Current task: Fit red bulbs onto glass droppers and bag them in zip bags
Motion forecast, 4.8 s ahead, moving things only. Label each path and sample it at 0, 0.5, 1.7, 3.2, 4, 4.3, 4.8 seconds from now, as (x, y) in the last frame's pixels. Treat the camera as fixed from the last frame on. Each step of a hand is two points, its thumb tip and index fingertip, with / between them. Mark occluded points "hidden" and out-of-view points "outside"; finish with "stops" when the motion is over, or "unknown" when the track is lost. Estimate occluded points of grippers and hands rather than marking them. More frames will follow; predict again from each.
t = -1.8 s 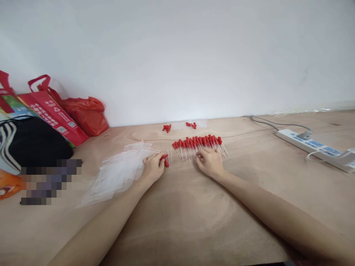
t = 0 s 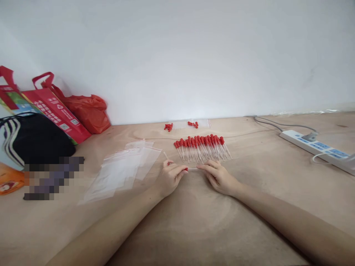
red rubber bulb: (186, 170) (186, 174) (214, 140) hidden hidden hidden hidden
glass dropper tube: (194, 168) (195, 173) (221, 146) hidden hidden hidden hidden
red rubber bulb: (165, 161) (165, 161) (165, 161) (159, 159) (181, 169) (182, 170) (184, 176)
glass dropper tube: (165, 155) (165, 155) hidden (171, 156) (192, 168) (191, 170) (191, 175)
left hand: (186, 170)/(188, 171) (187, 173)/(188, 176) (179, 166)/(174, 154) (164, 159)/(165, 160) (184, 170)/(185, 169) (183, 170)/(186, 171) (186, 176)/(187, 179)
right hand: (207, 173)/(195, 167) (204, 173)/(197, 173) (218, 148)/(215, 150) (177, 157)/(178, 157) (197, 171)/(193, 170) (196, 172)/(192, 172) (197, 174)/(195, 177)

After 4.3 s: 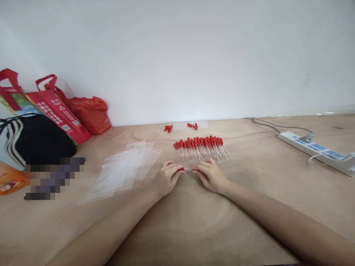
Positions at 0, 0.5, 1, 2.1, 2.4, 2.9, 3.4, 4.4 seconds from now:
red rubber bulb: (181, 169) (183, 176) (184, 175) (176, 141) (175, 146) (175, 146) (175, 146) hidden
glass dropper tube: (190, 170) (190, 175) (189, 175) (178, 151) (177, 155) (177, 155) (177, 155) hidden
clear zip bag: hidden hidden hidden hidden (119, 168) (121, 170) (113, 172) (190, 184)
left hand: (183, 171)/(185, 172) (185, 176)/(186, 179) (186, 176)/(186, 180) (182, 143)/(178, 141) (164, 145)/(162, 142) (134, 164)/(127, 163) (127, 162)/(127, 164) (184, 186)/(191, 182)
right hand: (195, 172)/(191, 173) (196, 174)/(194, 177) (193, 175)/(191, 178) (198, 173)/(196, 172) (198, 174)/(196, 174) (198, 174)/(196, 175) (199, 174)/(197, 175) (205, 177)/(201, 176)

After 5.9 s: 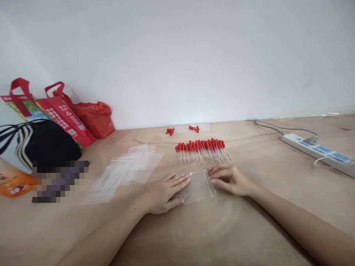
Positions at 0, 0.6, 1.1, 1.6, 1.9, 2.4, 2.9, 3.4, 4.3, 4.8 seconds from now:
glass dropper with red bulb: hidden (200, 148) (205, 148) (218, 167) (204, 176) (194, 183) stops
glass dropper with red bulb: hidden hidden hidden hidden hidden hidden (221, 149) (221, 148) (199, 177) (193, 182)
left hand: (185, 203)/(193, 180) (181, 203)/(189, 187) (181, 203)/(188, 185) (181, 201)/(188, 183) (181, 198)/(189, 179) (182, 198)/(189, 178) (179, 199)/(184, 183) (179, 198)/(184, 178) (179, 199)/(182, 174) (180, 199)/(184, 178)
right hand: (213, 183)/(209, 182) (196, 141)/(197, 141) (208, 136)/(208, 138) (227, 156)/(229, 158) (216, 171)/(218, 171) (207, 180)/(204, 182) (216, 141)/(216, 139) (224, 136)/(225, 136) (208, 172)/(209, 172) (217, 145)/(216, 148)

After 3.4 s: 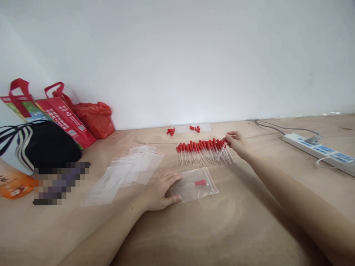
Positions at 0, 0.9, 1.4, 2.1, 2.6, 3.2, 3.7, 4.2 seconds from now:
glass dropper with red bulb: (222, 149) (201, 179) (195, 185) stops
glass dropper with red bulb: hidden hidden (223, 150) (220, 147) (223, 166) (196, 178) (194, 183) (194, 183)
right hand: (225, 136)/(226, 136) (209, 172)/(211, 172) (218, 146)/(217, 149) (220, 134)/(219, 135) (233, 154)/(234, 154) (206, 173)/(208, 175) (224, 141)/(224, 141) (226, 136)/(226, 139)

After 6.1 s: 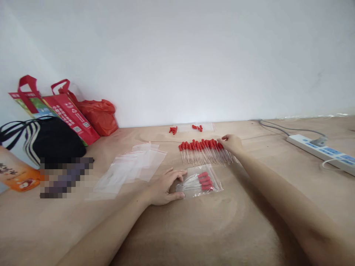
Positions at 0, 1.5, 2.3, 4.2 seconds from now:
clear zip bag: (201, 181) (200, 182) (199, 187) (165, 157)
glass dropper with red bulb: (200, 188) (200, 188) (201, 197) hidden
glass dropper with red bulb: (199, 185) (199, 185) (200, 192) hidden
glass dropper with red bulb: (225, 148) (200, 174) (195, 179) hidden
left hand: (185, 197)/(184, 184) (185, 197)/(190, 174) (186, 196)/(189, 177) unknown
right hand: (219, 140)/(222, 140) (211, 166)/(214, 166) (204, 175)/(205, 174) (209, 175)/(206, 174)

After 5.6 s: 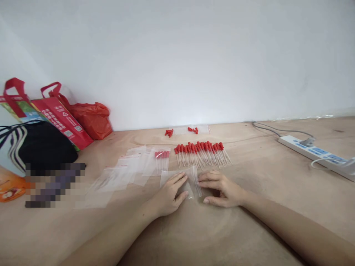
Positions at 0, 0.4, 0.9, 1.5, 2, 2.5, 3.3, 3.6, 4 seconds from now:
clear zip bag: (181, 183) (189, 185) (191, 184) (192, 185) (192, 184) (194, 185) stops
glass dropper with red bulb: hidden hidden (227, 151) (228, 151) (212, 169) (193, 185) stops
glass dropper with red bulb: hidden hidden hidden hidden hidden hidden (214, 150) (218, 147) (223, 162)
left hand: (187, 193)/(188, 177) (182, 195)/(183, 174) (183, 194)/(185, 176) (182, 194)/(185, 175) (183, 194)/(185, 173) (187, 195)/(191, 176) (184, 196)/(190, 185) (184, 196)/(189, 185) (185, 196)/(189, 182)
right hand: (206, 205)/(195, 189) (211, 212)/(198, 198) (221, 144)/(225, 144) (229, 138)/(230, 139) (220, 159)/(221, 160) (203, 183)/(202, 182) (209, 143)/(208, 144) (218, 138)/(218, 141) (232, 154)/(231, 155)

